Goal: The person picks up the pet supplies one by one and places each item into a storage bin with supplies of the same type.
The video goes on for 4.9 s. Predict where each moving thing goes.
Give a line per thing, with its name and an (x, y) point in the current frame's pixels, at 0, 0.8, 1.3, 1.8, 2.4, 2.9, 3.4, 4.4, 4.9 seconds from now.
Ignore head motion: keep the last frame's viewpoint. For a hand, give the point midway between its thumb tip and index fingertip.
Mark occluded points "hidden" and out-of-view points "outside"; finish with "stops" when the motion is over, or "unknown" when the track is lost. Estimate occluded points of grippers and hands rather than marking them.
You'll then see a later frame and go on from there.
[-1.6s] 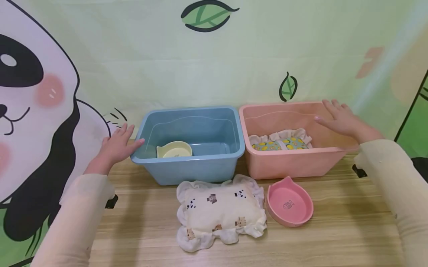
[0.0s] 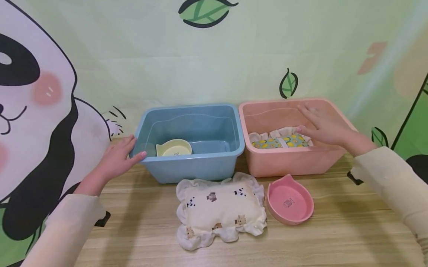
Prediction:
right hand: (288, 119) (281, 127) (276, 133) (272, 143) (269, 154) (267, 160) (265, 167) (271, 173) (273, 174)

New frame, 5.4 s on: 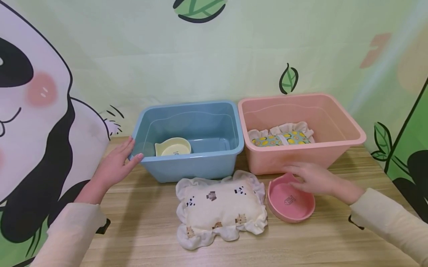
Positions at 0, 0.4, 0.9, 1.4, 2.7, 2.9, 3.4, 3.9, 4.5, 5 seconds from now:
right hand: (275, 174) (278, 176) (279, 177) (282, 177) (289, 182) (289, 184) (290, 187) stops

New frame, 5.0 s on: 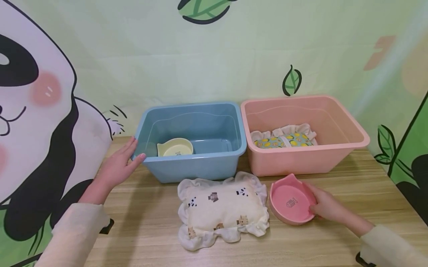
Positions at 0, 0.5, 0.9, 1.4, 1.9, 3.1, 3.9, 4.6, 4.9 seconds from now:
pink cat-shaped pet bowl: (293, 201) (293, 203) (294, 203) (294, 205) (294, 205) (297, 204) (295, 192) (292, 176) (286, 171)
right hand: (295, 189) (296, 189) (297, 190) (296, 190) (295, 188) (298, 185) (297, 171) (294, 155) (289, 150)

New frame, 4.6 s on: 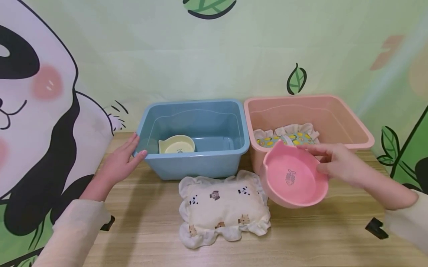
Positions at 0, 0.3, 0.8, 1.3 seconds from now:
pink cat-shaped pet bowl: (295, 177) (290, 171) (280, 154) (272, 145)
right hand: (297, 155) (293, 150) (283, 135) (275, 126)

